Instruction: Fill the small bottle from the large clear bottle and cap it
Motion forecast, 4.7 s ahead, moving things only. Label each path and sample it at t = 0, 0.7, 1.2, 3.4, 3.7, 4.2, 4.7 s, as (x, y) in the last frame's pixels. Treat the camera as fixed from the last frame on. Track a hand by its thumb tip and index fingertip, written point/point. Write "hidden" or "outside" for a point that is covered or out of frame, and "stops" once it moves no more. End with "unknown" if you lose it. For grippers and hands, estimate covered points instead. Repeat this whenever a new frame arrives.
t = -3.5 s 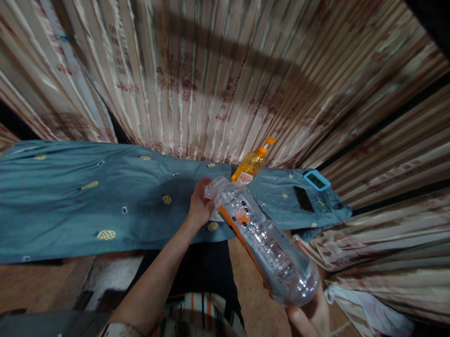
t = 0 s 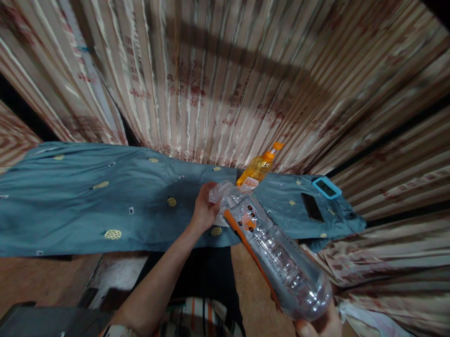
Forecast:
right hand: (296, 310)/(299, 258) (300, 304)/(297, 258) (296, 310)/(295, 258) (288, 311)/(297, 259) (288, 306)/(298, 258) stops

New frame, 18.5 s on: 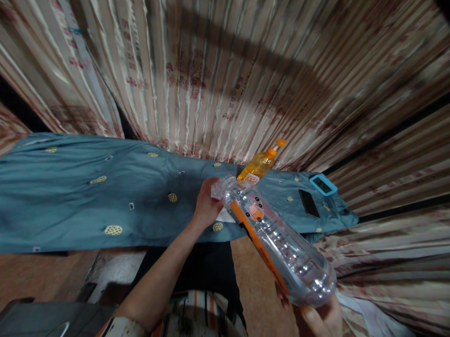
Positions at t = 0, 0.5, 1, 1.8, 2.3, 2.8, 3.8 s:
right hand: (298, 293)/(302, 261) (298, 291)/(302, 262) (297, 295)/(301, 266) (305, 300)/(298, 265) (309, 298)/(299, 258) (307, 295)/(302, 258) (305, 294)/(302, 259)

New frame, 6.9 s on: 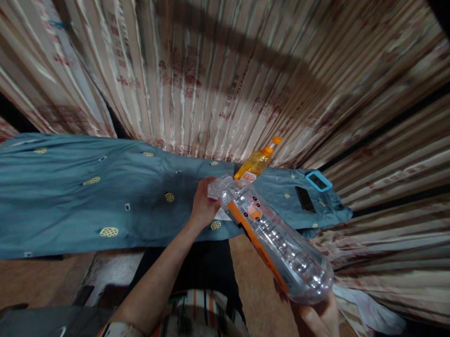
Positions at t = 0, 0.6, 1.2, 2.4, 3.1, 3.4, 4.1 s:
right hand: (298, 295)/(301, 253) (291, 288)/(297, 268) (296, 292)/(301, 253) (289, 287)/(297, 261) (294, 291)/(303, 250) (294, 291)/(300, 259) (290, 286)/(300, 263)

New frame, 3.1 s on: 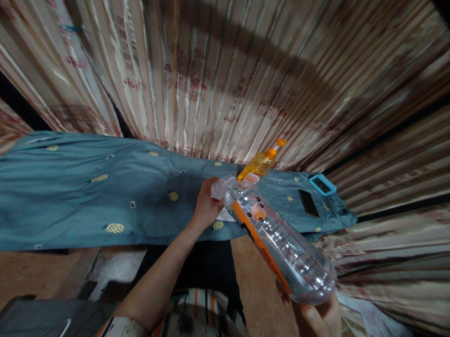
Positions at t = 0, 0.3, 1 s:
right hand: (296, 292)/(306, 253) (297, 293)/(303, 262) (292, 288)/(303, 265)

